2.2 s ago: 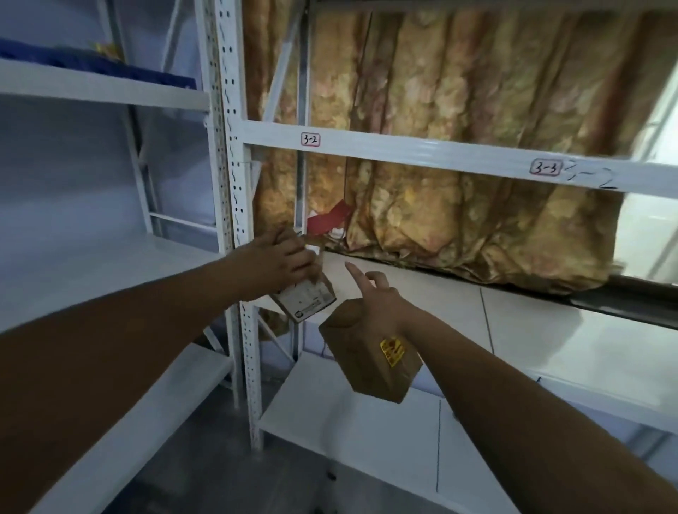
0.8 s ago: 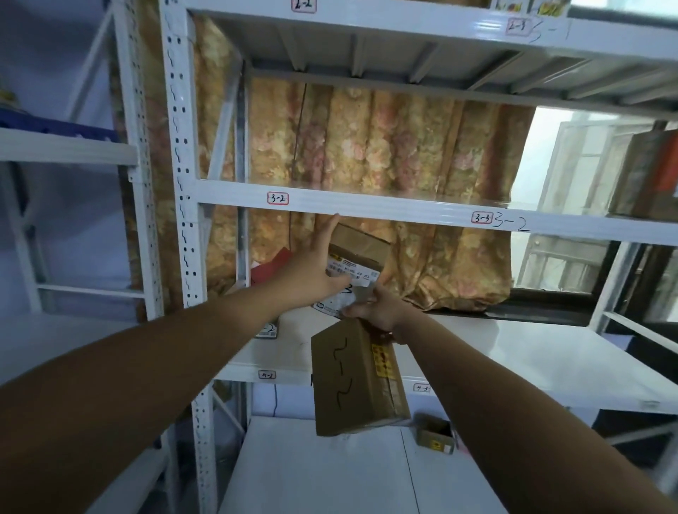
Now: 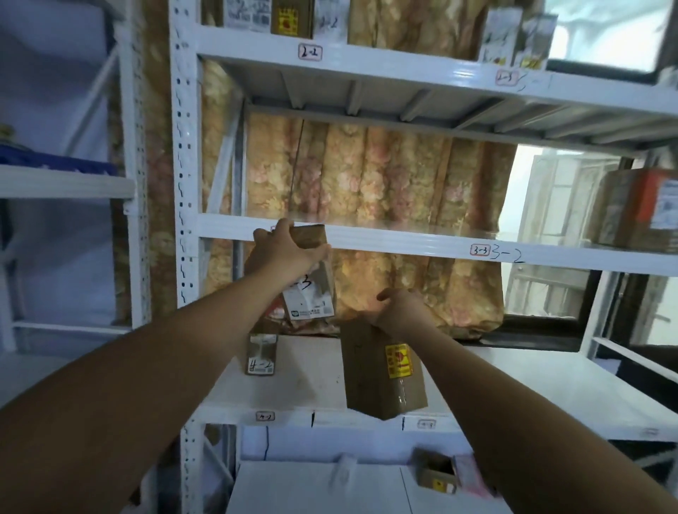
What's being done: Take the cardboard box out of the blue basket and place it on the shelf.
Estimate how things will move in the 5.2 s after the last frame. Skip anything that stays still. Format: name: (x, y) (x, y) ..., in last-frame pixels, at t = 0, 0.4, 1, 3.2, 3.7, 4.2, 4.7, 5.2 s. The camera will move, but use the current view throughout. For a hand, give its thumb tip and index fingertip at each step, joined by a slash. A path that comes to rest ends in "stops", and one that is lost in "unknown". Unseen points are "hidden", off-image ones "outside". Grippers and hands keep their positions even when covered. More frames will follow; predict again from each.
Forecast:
small box with white label marked 2-3: (307, 276) (298, 244) (366, 213) hidden hidden (473, 28) stops
plain cardboard box marked 2-2: (381, 367) (377, 259) (436, 234) (489, 188) (488, 185) (491, 176) (516, 112) outside
left hand: (330, 242)/(294, 222) (330, 193)/(291, 190) (417, 166)/(383, 177) unknown
right hand: (358, 308)/(377, 295) (400, 206)/(410, 199) (450, 183)/(447, 172) (466, 169)/(462, 154) (467, 170)/(464, 156) (474, 153)/(471, 138) (529, 52)/(530, 46) outside

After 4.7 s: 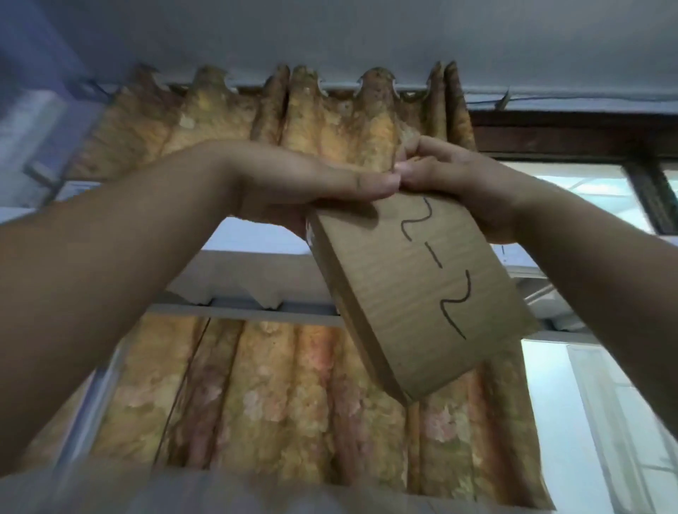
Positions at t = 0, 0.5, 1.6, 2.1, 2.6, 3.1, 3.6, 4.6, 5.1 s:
plain cardboard box marked 2-2: (418, 286) (229, 71) (248, 197) (246, 202) (237, 203) (252, 205) (252, 205) hidden hidden
left hand: (403, 193)/(413, 203) (171, 67)/(202, 85) (152, 205)/(155, 215) (151, 205)/(161, 193) (148, 201)/(155, 201) (144, 254)/(149, 218) outside/(11, 353) unknown
right hand: (397, 173)/(403, 168) (299, 27)/(294, 73) (246, 204)/(275, 147) (242, 208)/(269, 178) (236, 196)/(257, 173) (149, 277)/(160, 266) (37, 437)/(76, 374) unknown

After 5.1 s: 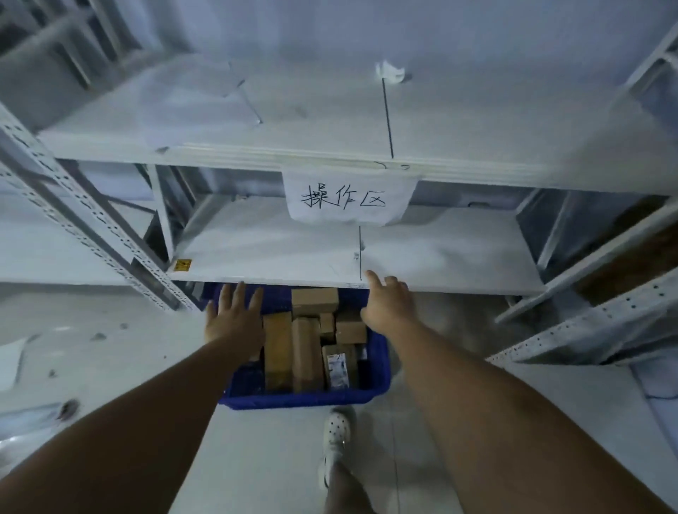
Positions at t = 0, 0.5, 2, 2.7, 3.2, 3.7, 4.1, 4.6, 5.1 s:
long cardboard box marked 3-3: (307, 354) (307, 354) (298, 346) (299, 356) (303, 353) (307, 349) (308, 351) (304, 366) (321, 351)
long yellow-taped box marked 4-4: (278, 351) (278, 351) (278, 351) (278, 351) (275, 339) (274, 343) (260, 340) (264, 323) (282, 304)
left hand: (259, 320)/(256, 282) (249, 331)/(247, 326) (295, 362)/(286, 359) (272, 375)/(264, 360) (287, 373)/(257, 361) (273, 367)/(251, 355) (249, 352)/(250, 360) (236, 340)/(253, 347) (269, 292)/(267, 295)
right hand: (367, 307)/(370, 270) (315, 336)/(320, 319) (283, 347)/(314, 331) (296, 340)/(311, 333) (297, 344)/(315, 335) (297, 342)/(320, 328) (303, 331)/(313, 332) (291, 322)/(300, 329) (313, 311)/(329, 308)

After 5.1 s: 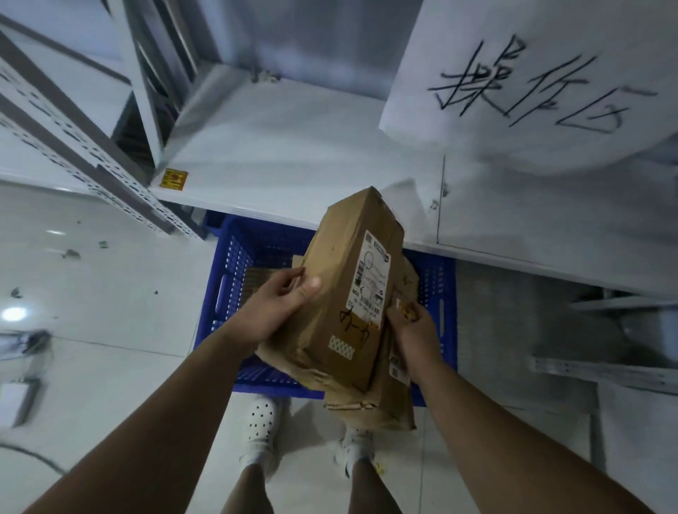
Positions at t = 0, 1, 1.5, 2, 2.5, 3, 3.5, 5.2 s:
long cardboard box marked 3-3: (387, 366) outside hidden hidden hidden hidden hidden hidden
long yellow-taped box marked 4-4: (339, 291) outside hidden hidden hidden hidden hidden hidden

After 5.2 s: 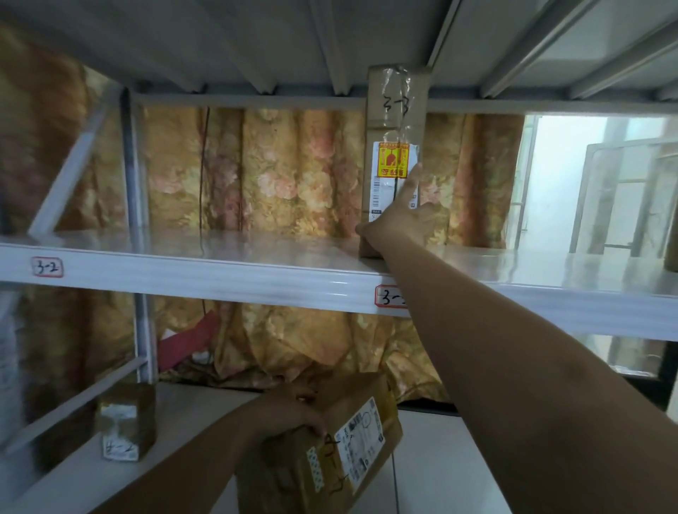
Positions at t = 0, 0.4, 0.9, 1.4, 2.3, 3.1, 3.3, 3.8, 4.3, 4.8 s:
long yellow-taped box marked 4-4: (323, 447) (309, 466) (228, 465) (110, 513) (99, 410) (299, 475) (377, 499) (603, 463) (670, 480) (659, 456)
left hand: (330, 433)/(323, 400) (321, 443)/(314, 406) (250, 427)/(269, 382) (64, 487)/(169, 412) (10, 378)/(56, 332) (285, 487)/(276, 408) (362, 487)/(344, 415) (597, 464)/(561, 414) (671, 513)/(637, 447) outside/(625, 473)
right hand: (365, 229)/(422, 168) (362, 207)/(424, 158) (278, 461)/(244, 348) outside/(182, 417) (79, 511)/(135, 375) (288, 489)/(353, 420) (380, 496)/(445, 440) (607, 460)/(632, 414) outside (676, 498)/(677, 482)

